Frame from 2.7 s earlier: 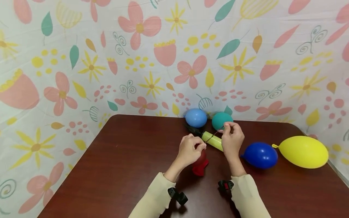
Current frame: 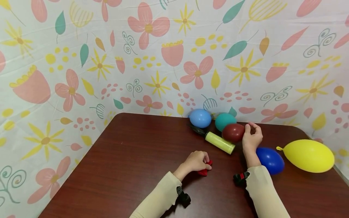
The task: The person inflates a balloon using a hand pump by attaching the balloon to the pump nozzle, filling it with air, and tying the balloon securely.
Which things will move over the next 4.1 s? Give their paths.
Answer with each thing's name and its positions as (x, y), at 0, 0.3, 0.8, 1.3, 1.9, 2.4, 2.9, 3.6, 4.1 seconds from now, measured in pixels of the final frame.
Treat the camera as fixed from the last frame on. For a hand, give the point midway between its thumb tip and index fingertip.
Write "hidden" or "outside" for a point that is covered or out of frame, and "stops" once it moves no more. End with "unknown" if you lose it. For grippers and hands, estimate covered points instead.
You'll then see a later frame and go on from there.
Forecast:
dark maroon balloon: (233, 133) (235, 136) (256, 125) stops
bright red balloon: (204, 171) (204, 170) (201, 162) (190, 148) (178, 144) (174, 135) (175, 138) (178, 136) (182, 139)
yellow-green hand pump with black nozzle: (216, 140) (216, 140) (216, 140) (216, 139) (212, 136) (211, 142) (211, 146) (214, 147) (218, 146)
left hand: (215, 166) (214, 164) (212, 154) (203, 142) (192, 135) (186, 136) (185, 139) (188, 137) (191, 135)
right hand: (254, 123) (253, 121) (233, 123) (210, 133) (210, 133) (205, 141) (205, 146) (209, 144) (213, 144)

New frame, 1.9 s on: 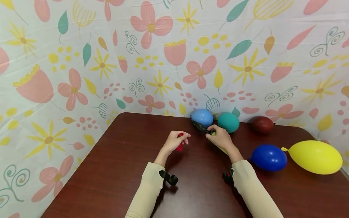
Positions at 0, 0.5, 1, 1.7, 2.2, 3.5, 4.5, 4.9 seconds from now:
bright red balloon: (180, 144) (177, 135) (178, 138) (181, 136) (184, 139) (184, 139) (183, 138) (182, 130)
yellow-green hand pump with black nozzle: (215, 136) (213, 142) (214, 146) (216, 147) (221, 147) (218, 147) (216, 150) (216, 151)
left hand: (195, 135) (189, 136) (187, 139) (190, 137) (194, 135) (197, 139) (196, 139) (192, 129)
right hand: (213, 133) (208, 141) (208, 146) (211, 145) (216, 144) (214, 146) (212, 146) (211, 142)

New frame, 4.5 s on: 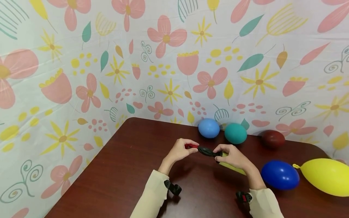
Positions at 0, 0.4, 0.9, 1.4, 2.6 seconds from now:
bright red balloon: (191, 146) (190, 137) (183, 129) (180, 129) (176, 129)
yellow-green hand pump with black nozzle: (225, 160) (224, 162) (216, 167) (210, 169) (204, 168)
left hand: (204, 148) (200, 137) (196, 135) (197, 135) (192, 133)
right hand: (220, 156) (219, 151) (210, 152) (205, 152) (201, 154)

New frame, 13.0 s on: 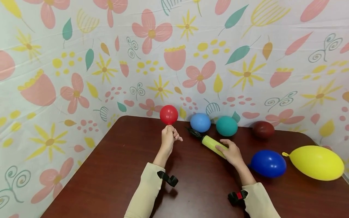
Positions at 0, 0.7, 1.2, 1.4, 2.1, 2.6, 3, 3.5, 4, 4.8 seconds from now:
bright red balloon: (168, 114) (178, 114) (177, 116) (177, 115) (175, 118) (168, 113) (177, 115) (188, 117) (193, 122) (195, 122)
left hand: (179, 130) (190, 130) (190, 130) (192, 129) (196, 128) (184, 123) (189, 129) (192, 133) (192, 135) (197, 134)
right hand: (224, 142) (189, 131) (189, 130) (188, 129) (193, 131) (198, 130) (207, 127) (197, 130) (193, 132) (193, 130)

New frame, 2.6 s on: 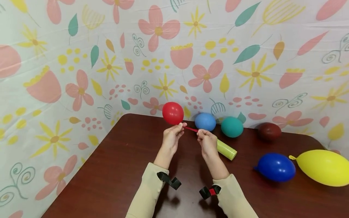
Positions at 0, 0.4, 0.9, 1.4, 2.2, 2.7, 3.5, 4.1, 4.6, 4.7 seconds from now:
bright red balloon: (173, 113) (182, 115) (194, 118) (199, 122) (201, 123) (203, 136) (200, 140) (198, 141) (195, 140) (194, 140)
left hand: (189, 124) (195, 130) (197, 133) (197, 136) (202, 135) (204, 135) (202, 135) (199, 133) stops
right hand: (203, 130) (212, 127) (203, 130) (199, 133) (199, 131) (210, 127) (202, 130) (198, 133) stops

